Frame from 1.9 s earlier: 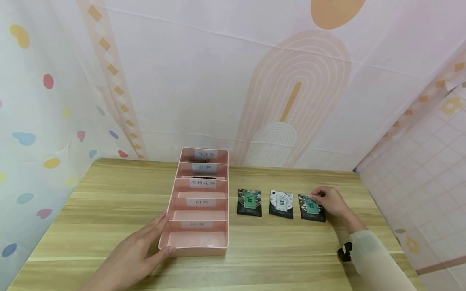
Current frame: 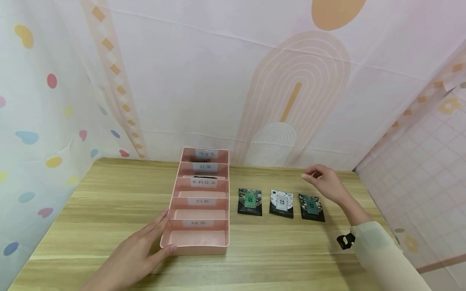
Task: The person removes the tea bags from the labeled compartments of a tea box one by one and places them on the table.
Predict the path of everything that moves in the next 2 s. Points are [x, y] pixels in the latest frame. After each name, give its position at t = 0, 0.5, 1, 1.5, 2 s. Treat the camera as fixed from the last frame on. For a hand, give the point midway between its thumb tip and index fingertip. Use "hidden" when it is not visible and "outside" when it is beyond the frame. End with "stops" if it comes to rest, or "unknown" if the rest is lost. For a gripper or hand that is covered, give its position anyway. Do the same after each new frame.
right hand: [291, 174] [278, 169] [257, 167] [239, 166] [219, 169]

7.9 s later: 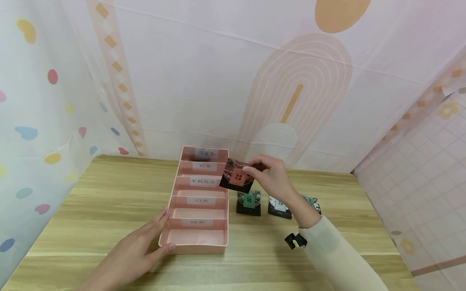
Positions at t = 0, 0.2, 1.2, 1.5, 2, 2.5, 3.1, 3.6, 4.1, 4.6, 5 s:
red and black tea bag: hidden [242, 179] [256, 198] [256, 203] [253, 212] [253, 222] [252, 230] [249, 233] [248, 237] stops

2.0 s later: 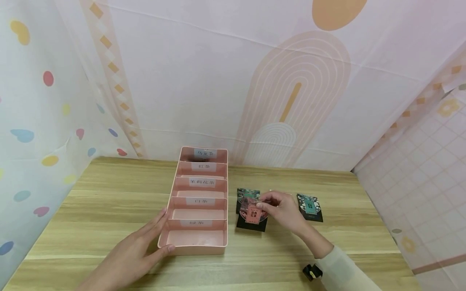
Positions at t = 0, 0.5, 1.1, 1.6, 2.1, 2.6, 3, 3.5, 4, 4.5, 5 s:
red and black tea bag: [253, 213] [252, 222] [252, 230] [249, 233] [248, 238] stops
right hand: [246, 204] [244, 213] [243, 219] [240, 220] [239, 224] [239, 225] [239, 224] [240, 221] [241, 208] [238, 198] [230, 184]

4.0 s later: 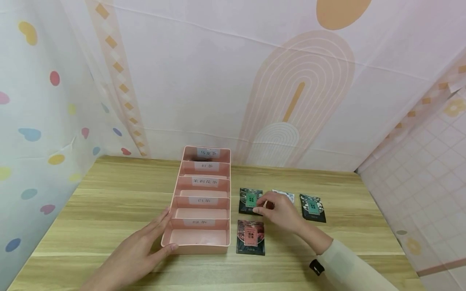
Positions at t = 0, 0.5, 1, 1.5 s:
right hand: [244, 207] [241, 197] [233, 183] [223, 175]

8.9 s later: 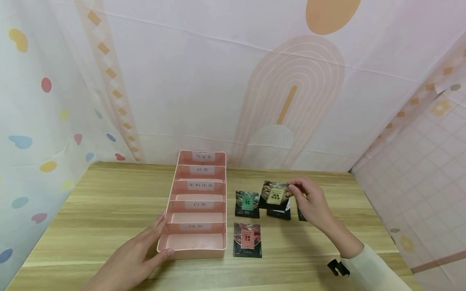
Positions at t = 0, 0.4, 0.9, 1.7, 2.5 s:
yellow and black tea bag: [275, 196] [280, 206] [284, 221] [283, 235] [283, 237]
right hand: [277, 187] [281, 195] [282, 208] [280, 219] [278, 221]

